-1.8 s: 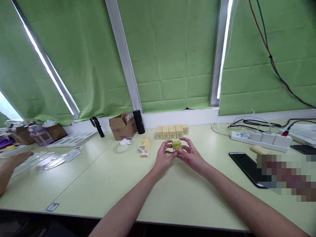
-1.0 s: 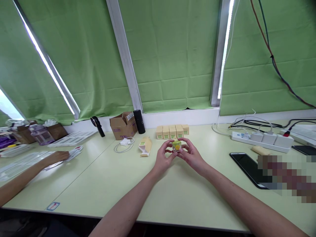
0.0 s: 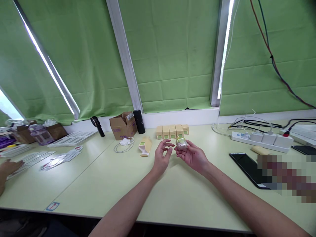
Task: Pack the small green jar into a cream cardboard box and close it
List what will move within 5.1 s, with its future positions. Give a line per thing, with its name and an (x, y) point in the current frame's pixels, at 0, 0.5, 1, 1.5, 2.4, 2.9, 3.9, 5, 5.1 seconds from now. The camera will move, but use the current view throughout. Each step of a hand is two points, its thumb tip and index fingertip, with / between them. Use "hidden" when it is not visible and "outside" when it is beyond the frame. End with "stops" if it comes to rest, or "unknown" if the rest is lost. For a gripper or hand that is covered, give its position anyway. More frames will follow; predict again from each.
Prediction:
small green jar: (181, 144) (179, 145) (175, 148) (175, 154) stops
cream cardboard box with flaps: (145, 147) (145, 147) (145, 147) (145, 147) (146, 141) (146, 142) (183, 137) (175, 149) (175, 149)
left hand: (172, 147)/(170, 142) (175, 148)/(172, 141) (178, 154)/(174, 144) (175, 157)/(176, 149) (153, 144)/(148, 136) (148, 148)/(142, 140) (177, 153)/(173, 137) (169, 153)/(172, 151) (171, 154)/(171, 150)
right hand: (185, 144)/(182, 142) (183, 145)/(183, 140) (183, 146)/(185, 139) (186, 145)/(190, 142) (186, 144)/(188, 143) (185, 144)/(186, 145) (181, 145)/(184, 136) (186, 149)/(186, 136) (186, 148)/(187, 136)

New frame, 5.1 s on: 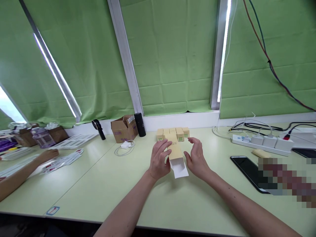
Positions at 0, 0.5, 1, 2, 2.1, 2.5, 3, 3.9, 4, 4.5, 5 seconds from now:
cream cardboard box with flaps: (176, 153) (173, 143) (172, 144) (176, 144) (176, 145) (175, 145) (174, 145) (176, 145) stops
left hand: (172, 157)/(172, 153) (172, 150)/(168, 142) (170, 148)/(173, 142) (173, 155)/(174, 146) (174, 156)/(174, 146) (173, 153)/(171, 145) (173, 152)/(171, 145) (175, 154)/(174, 147) (175, 154)/(174, 148) (175, 154)/(175, 147) (176, 161)/(175, 143)
right hand: (187, 151)/(188, 140) (184, 152)/(185, 141) (183, 152)/(179, 144) (184, 148)/(179, 142) (184, 148)/(179, 142) (183, 150)/(178, 143) (181, 154)/(177, 144) (180, 152)/(179, 146) (181, 152)/(179, 146) (181, 152)/(180, 147) (182, 149)/(181, 144)

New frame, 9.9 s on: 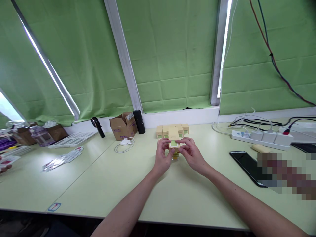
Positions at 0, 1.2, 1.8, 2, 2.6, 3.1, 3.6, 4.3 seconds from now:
small green jar: (175, 157) (175, 157) (175, 154) (176, 154) (184, 150) (184, 150) (187, 141) (179, 142)
cream cardboard box with flaps: (174, 140) (166, 137) (162, 141) (164, 144) (173, 151) (175, 153) (175, 156) (175, 158)
left hand: (174, 148)/(170, 143) (170, 145)/(165, 139) (164, 147)/(159, 141) (165, 150)/(161, 142) (171, 151)/(165, 142) (169, 146)/(170, 142) stops
right hand: (179, 147)/(176, 142) (177, 160)/(170, 144) (178, 157)/(176, 145) (180, 156)/(177, 145) (186, 153)/(185, 142) (186, 152)/(184, 143) (187, 144)/(189, 136) (181, 145)/(185, 136)

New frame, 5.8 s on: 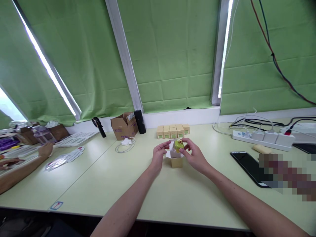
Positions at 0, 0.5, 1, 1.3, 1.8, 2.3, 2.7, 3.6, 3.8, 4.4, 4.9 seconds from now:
small green jar: (178, 145) (177, 151) (176, 152) (176, 153) (176, 155) stops
right hand: (180, 149)/(179, 143) (179, 154)/(177, 149) (179, 154)/(178, 152) (179, 150)/(177, 151) (178, 151)/(176, 153) (177, 151)/(175, 154) (177, 151)/(175, 154) (185, 149)/(179, 147) (185, 151)/(181, 145) (185, 152)/(184, 145) (185, 153)/(184, 144)

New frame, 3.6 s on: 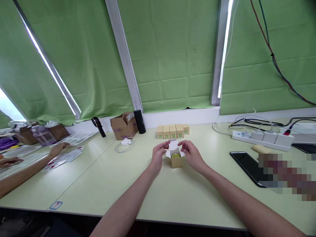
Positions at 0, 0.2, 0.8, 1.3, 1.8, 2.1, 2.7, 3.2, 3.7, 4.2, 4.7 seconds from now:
left hand: (166, 152)/(170, 143) (166, 152)/(170, 143) (165, 152)/(170, 143) (167, 152)/(170, 143) (169, 152)/(170, 143) (171, 152)/(171, 143) stops
right hand: (184, 149)/(179, 147) (185, 151)/(181, 145) (184, 152)/(183, 145) (185, 153)/(184, 144) (185, 154)/(184, 144) (184, 153)/(184, 145) (183, 153)/(184, 145) (182, 152)/(184, 145) (179, 151)/(182, 147) (177, 152)/(181, 147) (177, 153)/(180, 148)

